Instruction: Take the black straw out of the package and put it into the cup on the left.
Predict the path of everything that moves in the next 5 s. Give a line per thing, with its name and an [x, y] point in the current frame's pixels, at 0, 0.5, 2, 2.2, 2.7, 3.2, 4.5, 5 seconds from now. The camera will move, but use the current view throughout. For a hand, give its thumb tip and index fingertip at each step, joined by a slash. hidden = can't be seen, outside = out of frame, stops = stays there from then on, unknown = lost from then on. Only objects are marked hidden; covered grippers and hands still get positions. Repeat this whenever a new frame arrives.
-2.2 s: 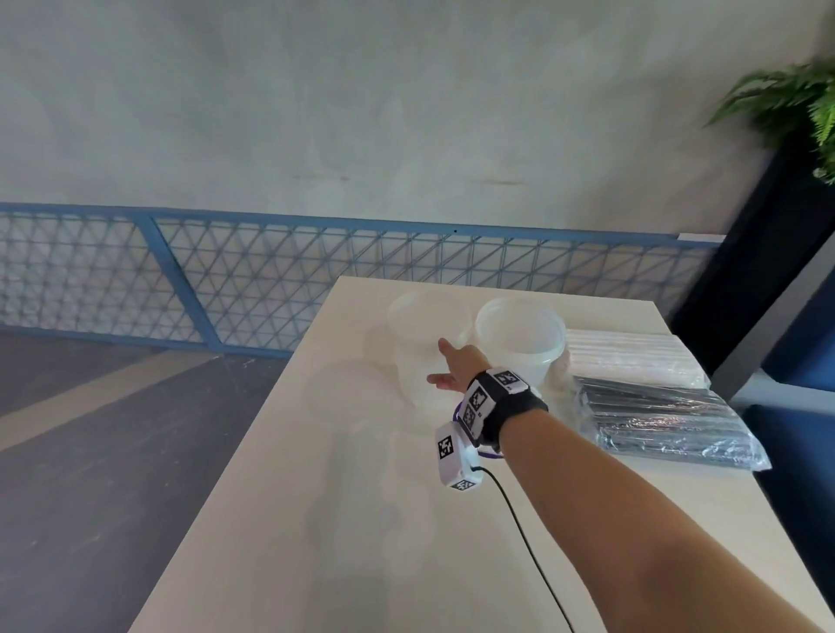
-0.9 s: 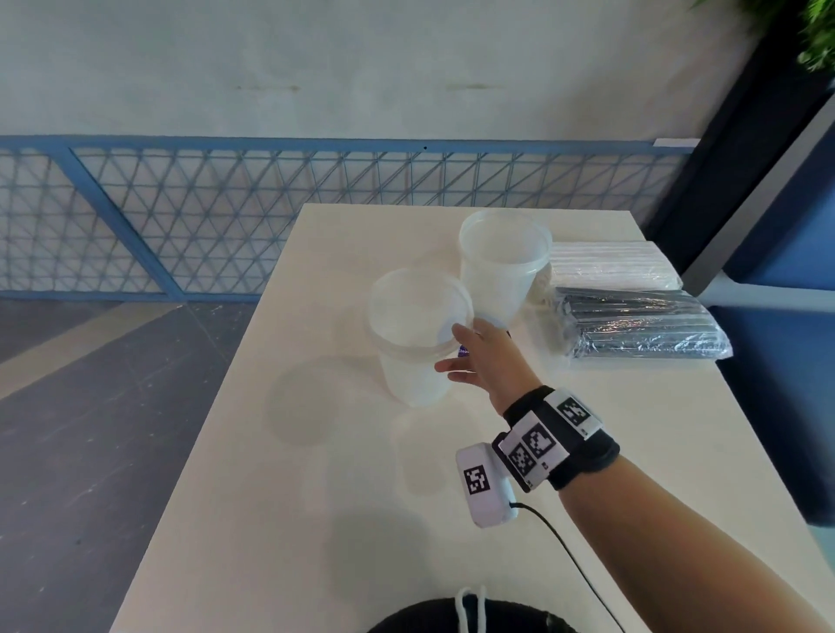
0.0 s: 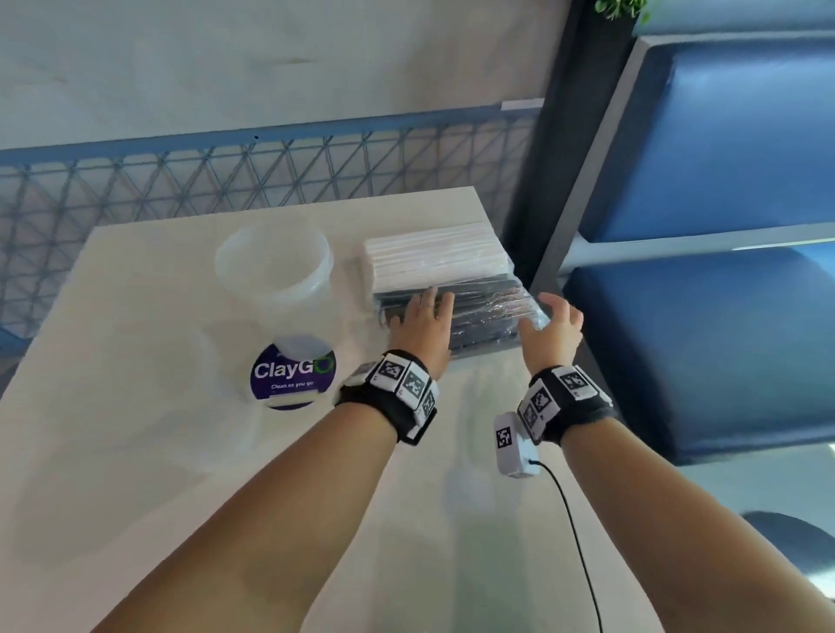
clear plastic package of black straws: [463, 317] [451, 328] [233, 529] [236, 528] [248, 519] [252, 515] [244, 514] [213, 531]
left hand: [444, 347]/[445, 293] [439, 367]/[437, 298] [249, 516]/[219, 429] [250, 511]/[216, 429] [267, 503]/[228, 436] [268, 496]/[216, 430] [240, 507]/[199, 436] [216, 535]/[174, 458]
right hand: [526, 318]/[541, 296] [516, 321]/[533, 314] [216, 455]/[214, 425] [217, 445]/[228, 432] [240, 418]/[245, 410] [232, 424]/[238, 416] [306, 407]/[289, 362] [251, 370]/[255, 368]

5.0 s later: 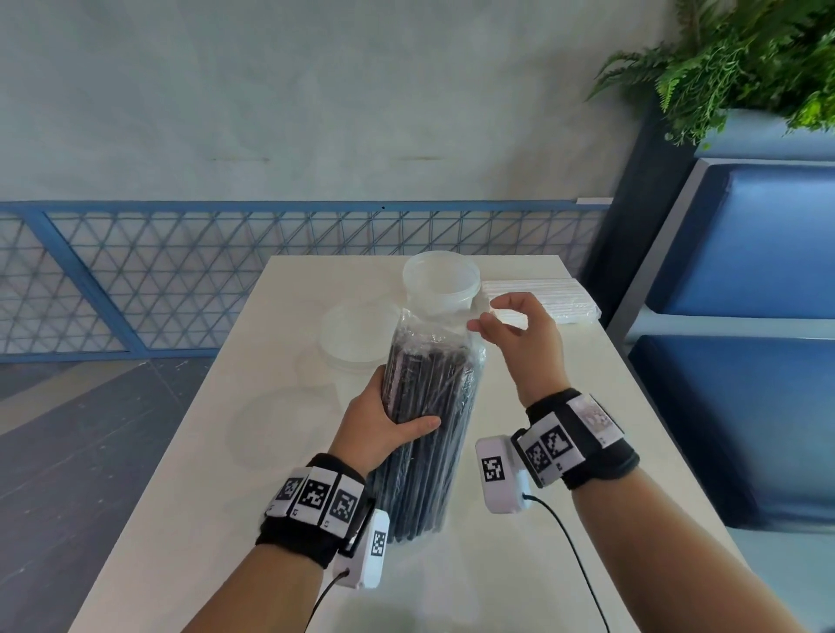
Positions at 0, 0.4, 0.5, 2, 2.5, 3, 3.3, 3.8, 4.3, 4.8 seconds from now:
clear plastic package of black straws: [425, 428] [406, 424] [406, 424] [399, 417] [401, 415] [398, 416] [389, 412] [341, 407] [258, 370] [279, 363]
bunch of wrapped black straws: hidden hidden hidden [466, 347] [471, 331] [491, 304] [490, 271] [482, 190] [399, 242] [390, 334]
left hand: [441, 420]/[413, 371] [425, 427]/[401, 367] [422, 433]/[404, 370] [403, 438]/[392, 379] [411, 437]/[400, 374] [406, 432]/[394, 373] [397, 427]/[384, 376] [349, 422]/[330, 382] [275, 379]/[237, 356] [294, 371]/[256, 351]
right hand: [484, 312]/[494, 308] [452, 334]/[457, 311] [454, 339]/[457, 330] [493, 320]/[493, 319] [440, 333]/[436, 343] [483, 283]/[478, 289] [447, 285]/[449, 282] [427, 211]/[431, 217] [362, 267]/[380, 264] [377, 344]/[400, 341]

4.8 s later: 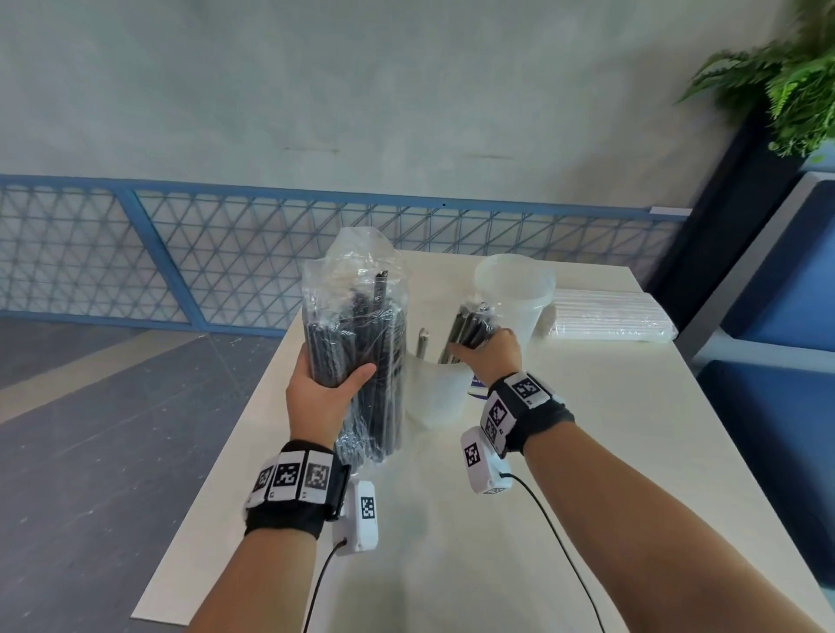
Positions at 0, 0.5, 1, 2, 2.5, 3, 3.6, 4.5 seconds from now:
clear plastic package of black straws: [357, 355] [403, 363] [403, 393] [425, 415] [424, 416] [430, 412] [434, 417] [442, 399]
bunch of wrapped black straws: [465, 337] [514, 347] [554, 331] stops
bunch of wrapped black straws: hidden hidden hidden hidden [450, 355] [471, 338] [472, 315] [507, 311]
left hand: [372, 365]/[336, 341] [410, 376]/[379, 344] [421, 415]/[397, 356] [451, 437]/[444, 376] [447, 433]/[431, 385] [434, 424]/[430, 398] [449, 383]/[438, 349] [444, 359]/[443, 341]
right hand: [449, 345]/[470, 344] [502, 325]/[541, 305] [422, 329]/[407, 311] [464, 360]/[439, 356] [449, 390]/[425, 330] [460, 317]/[462, 301] [440, 341]/[457, 317] [472, 305]/[488, 288]

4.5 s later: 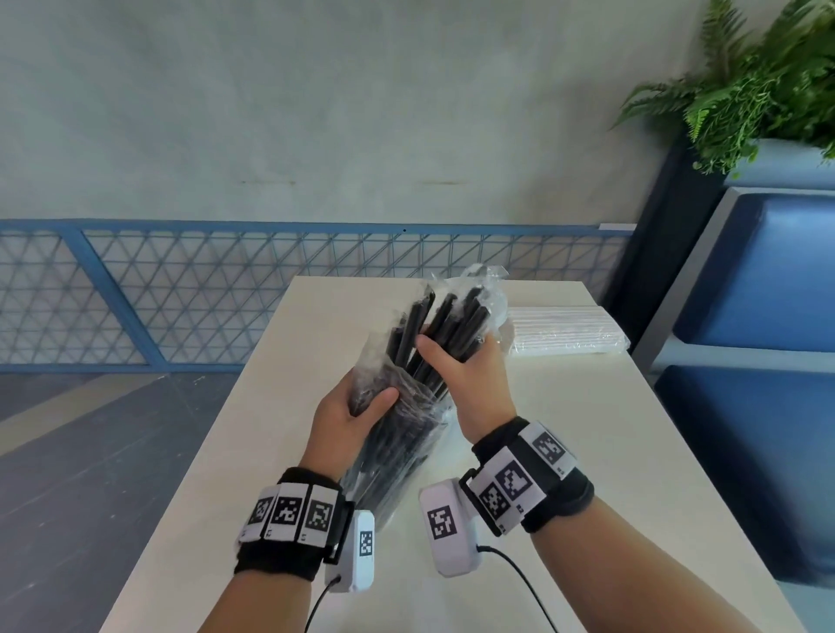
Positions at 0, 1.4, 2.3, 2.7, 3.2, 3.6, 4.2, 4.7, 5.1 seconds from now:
clear plastic package of black straws: [393, 431] [405, 444] [342, 414] [372, 421] [374, 421] [371, 423] [348, 446] [351, 465] [364, 471]
bunch of wrapped black straws: [450, 337] [466, 307] [579, 221] [476, 308] [443, 358] stops
left hand: [393, 389]/[390, 371] [401, 369]/[398, 361] [318, 340]/[305, 341] [351, 344]/[338, 342] [349, 350]/[338, 348] [347, 357]/[337, 351] [336, 393]/[315, 363] [374, 494]/[348, 421] [381, 520]/[357, 442]
right hand: [413, 334]/[431, 315] [412, 333]/[421, 328] [504, 237]/[520, 234] [429, 313]/[457, 296] [429, 323]/[440, 305] [436, 369]/[443, 341] [352, 438]/[403, 349] [353, 469]/[375, 445] [363, 507]/[382, 486]

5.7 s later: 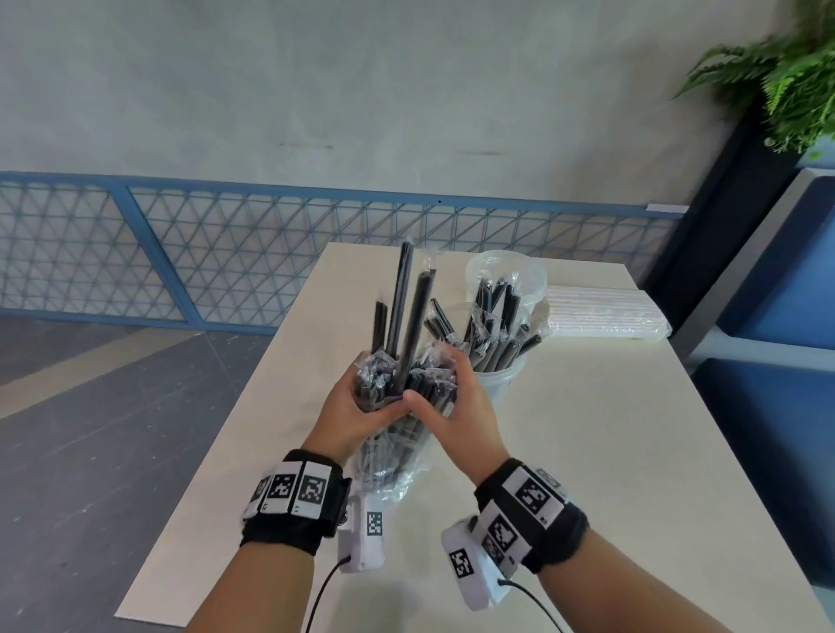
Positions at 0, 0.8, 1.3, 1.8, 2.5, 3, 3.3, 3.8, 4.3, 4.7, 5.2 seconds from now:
clear plastic package of black straws: [394, 437] [411, 447] [416, 445] [430, 427] [428, 428] [407, 438] [408, 447] [423, 466] [432, 450] [441, 435] [428, 459]
bunch of wrapped black straws: hidden [462, 371] [491, 352] [555, 267] [467, 332] [467, 330] [467, 330] hidden hidden hidden hidden
bunch of wrapped black straws: hidden hidden [402, 334] [409, 332] [410, 334] [399, 350] [411, 376] [432, 375] [451, 342] [483, 308] [556, 214]
left hand: [412, 405]/[392, 361] [424, 386]/[420, 354] [421, 371]/[410, 347] [432, 366]/[424, 343] [432, 366]/[422, 337] [433, 376]/[413, 343] [442, 402]/[401, 346] [444, 460]/[435, 373] [414, 372]/[412, 386] [448, 399]/[443, 366] [384, 385]/[394, 377]
right hand: [407, 393]/[436, 343] [444, 343]/[460, 327] [505, 283]/[523, 281] [577, 180]/[607, 179] [449, 331]/[459, 308] [428, 387]/[426, 365] [401, 442]/[411, 368] [405, 401]/[423, 379] [417, 362]/[439, 341] [446, 319]/[462, 306] [505, 214]/[525, 211]

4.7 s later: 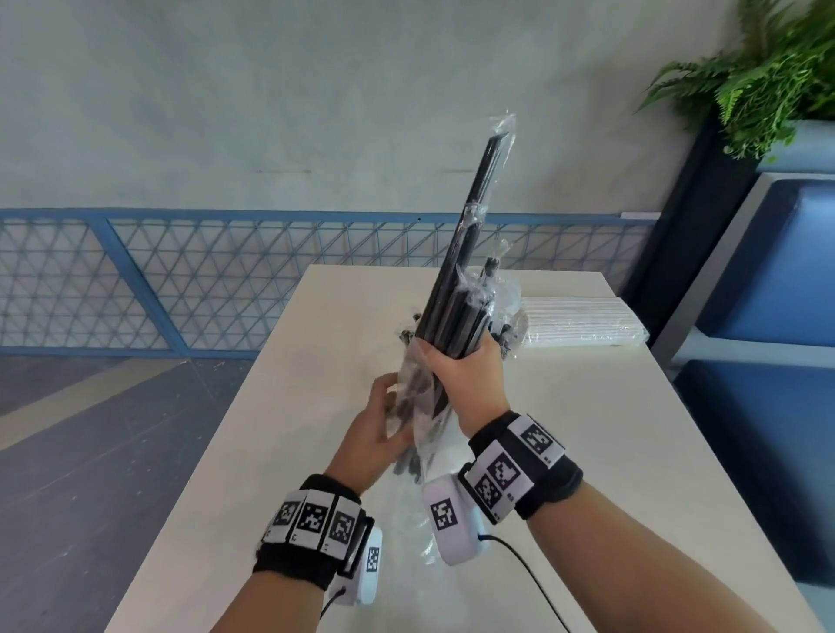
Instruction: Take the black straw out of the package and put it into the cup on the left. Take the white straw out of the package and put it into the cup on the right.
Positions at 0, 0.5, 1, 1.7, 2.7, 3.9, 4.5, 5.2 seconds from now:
clear plastic package of black straws: [416, 457] [407, 481] [363, 460] [363, 409] [372, 406] [397, 439] [397, 488] [355, 495]
bunch of wrapped black straws: [451, 326] [513, 232] [486, 260] [450, 326] [450, 342] hidden hidden hidden
left hand: [421, 420]/[415, 386] [360, 408]/[371, 399] [298, 408]/[320, 408] [295, 349]/[327, 354] [319, 345]/[344, 352] [319, 400]/[344, 385] [335, 420]/[315, 423] [270, 466]/[289, 442]
right hand: [414, 340]/[431, 326] [463, 235]/[485, 230] [452, 261]/[480, 251] [424, 341]/[448, 327] [435, 325]/[432, 328] [482, 445]/[460, 455] [484, 457]/[472, 454] [407, 485]/[424, 429]

